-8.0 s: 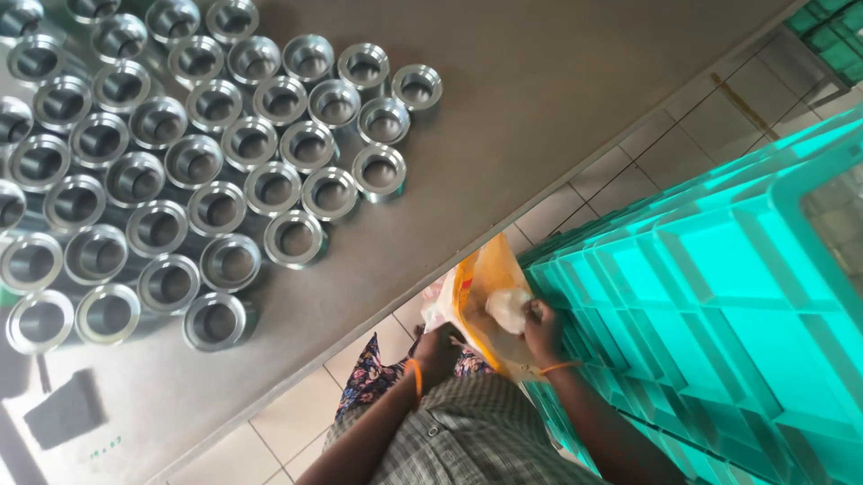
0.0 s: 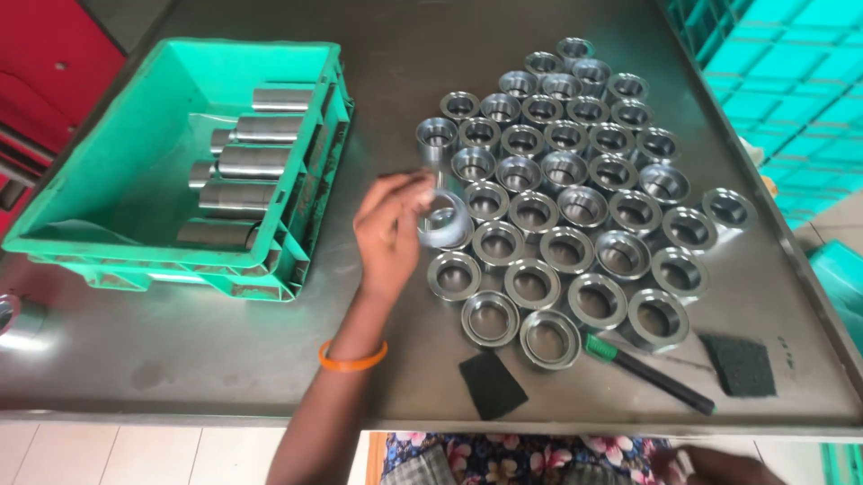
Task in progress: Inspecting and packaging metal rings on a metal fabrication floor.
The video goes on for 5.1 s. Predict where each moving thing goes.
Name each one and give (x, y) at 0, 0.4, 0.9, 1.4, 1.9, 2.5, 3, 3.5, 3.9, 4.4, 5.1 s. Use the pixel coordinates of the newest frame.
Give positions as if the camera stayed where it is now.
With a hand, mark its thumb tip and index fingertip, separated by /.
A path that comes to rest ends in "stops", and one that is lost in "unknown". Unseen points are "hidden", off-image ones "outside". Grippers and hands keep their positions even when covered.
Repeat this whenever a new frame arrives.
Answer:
shiny metal ring: (442, 220) (500, 323) (506, 327) (497, 328) (497, 332) (486, 346) (475, 369) (436, 392) (421, 372) (418, 324) (460, 264)
black marker pen: (661, 380) (661, 380) (661, 380) (661, 380) (661, 380) (661, 380) (661, 380) (644, 414) (639, 438) (639, 426) (637, 348)
green marker cap: (600, 349) (600, 349) (600, 349) (600, 349) (600, 349) (600, 349) (600, 349) (590, 385) (575, 404) (561, 402) (579, 391)
left hand: (411, 194)/(425, 183) (518, 351)/(506, 316) (491, 344)/(503, 297) (481, 346)/(494, 298) (480, 350)/(494, 300) (464, 363)/(478, 315) (448, 382)/(448, 339) (392, 390)/(382, 334) (376, 367)/(374, 315) (379, 326)/(373, 296) (415, 247)/(428, 236)

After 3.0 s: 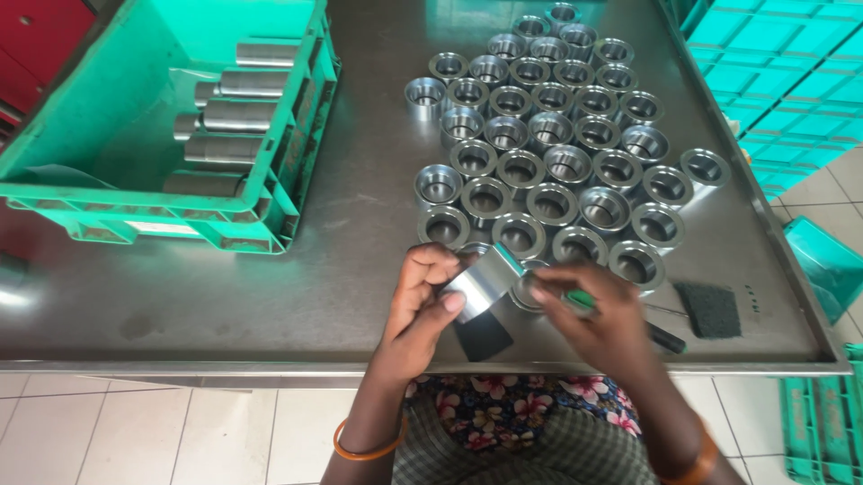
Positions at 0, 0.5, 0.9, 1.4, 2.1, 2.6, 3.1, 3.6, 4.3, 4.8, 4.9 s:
shiny metal ring: (483, 282) (450, 296) (434, 288) (426, 256) (464, 202) (478, 205) (481, 201) (470, 212) (466, 207) stops
black marker pen: (658, 334) (631, 333) (628, 351) (627, 343) (628, 246) (543, 184) (541, 180) (558, 199) (549, 237) (527, 247) (524, 245)
green marker cap: (580, 300) (582, 321) (569, 335) (557, 332) (576, 317) stops
left hand: (459, 293)/(458, 257) (410, 293)/(399, 248) (392, 283)/(388, 238) (390, 257)/(384, 230) (422, 186)/(433, 177) (438, 186)/(466, 180) (448, 182)/(473, 176) (451, 191)/(451, 180) (432, 186)/(430, 178) (450, 190)/(429, 170) (450, 191)/(428, 170)
right hand: (545, 290)/(551, 269) (585, 333)/(592, 308) (573, 349)/(572, 328) (578, 353)/(577, 306) (602, 262)/(604, 194) (494, 189)/(504, 172) (494, 186)/(506, 173) (503, 202)/(512, 184) (504, 233)/(503, 209) (490, 247)/(490, 228) (487, 246)/(486, 228)

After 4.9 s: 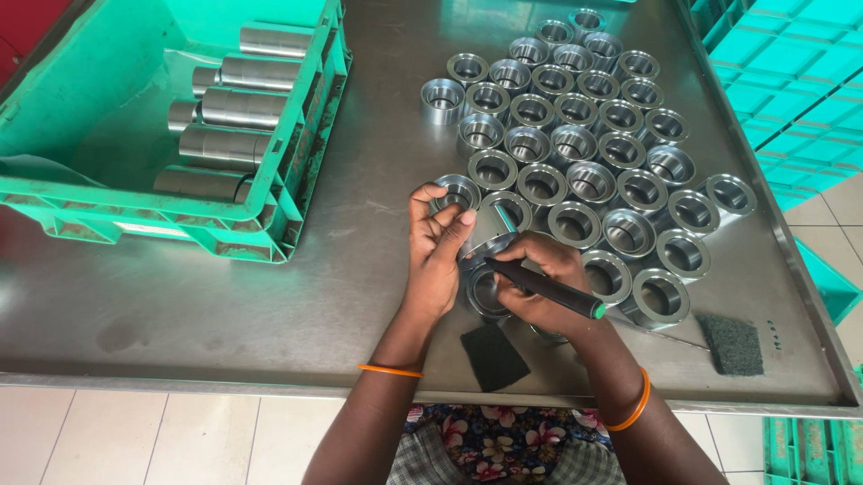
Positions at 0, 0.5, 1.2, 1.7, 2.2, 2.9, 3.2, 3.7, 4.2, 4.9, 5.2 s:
shiny metal ring: (487, 232) (483, 235) (487, 225) (487, 224) (482, 223) (485, 226) (487, 231) (500, 244) (499, 246) (496, 250) (445, 257)
black marker pen: (545, 287) (554, 282) (577, 280) (582, 282) (588, 272) (584, 283) (583, 289) (599, 295) (584, 297) (604, 285) (636, 277)
left hand: (467, 216)/(445, 191) (457, 212)/(443, 194) (442, 207)/(462, 204) (442, 208)/(464, 207) (433, 203)/(472, 200) (442, 194)/(479, 202) (449, 195)/(476, 207) (465, 207)/(499, 220) (463, 211)/(496, 222) (461, 214)/(495, 227) (414, 227)/(427, 229)
right hand: (501, 278)/(502, 260) (509, 281)/(508, 262) (524, 270)/(528, 250) (526, 264)/(531, 241) (533, 264)/(538, 243) (527, 273)/(534, 252) (530, 275)/(538, 252) (536, 281)/(546, 265) (523, 281)/(534, 262) (544, 277)/(547, 260) (588, 256)/(593, 241)

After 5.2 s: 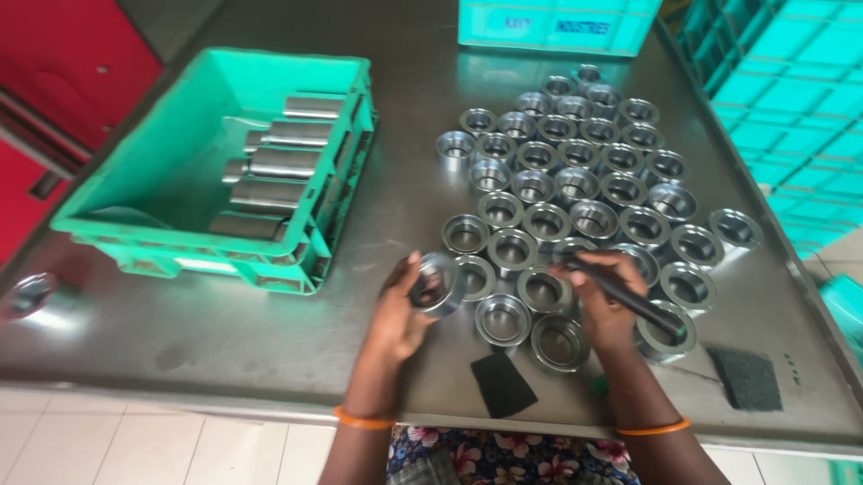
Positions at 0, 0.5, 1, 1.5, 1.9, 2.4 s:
shiny metal ring: (437, 284) (207, 325) (118, 307) (37, 298) hidden hidden
black marker pen: (624, 294) (579, 294) (595, 277) (739, 349) (755, 428) (731, 422)
green marker cap: (599, 385) (599, 385) (599, 385) (599, 385) (613, 357) (632, 322)
left hand: (412, 258)/(425, 258) (188, 299)/(193, 300) (84, 304)/(84, 299) (464, 341)/(467, 316) (612, 383)/(613, 360) (620, 307)/(634, 303)
right hand: (575, 275)/(580, 260) (534, 271)/(544, 262) (574, 265)/(579, 259) (723, 336)/(698, 308) (737, 408)/(705, 378) (718, 407)/(692, 375)

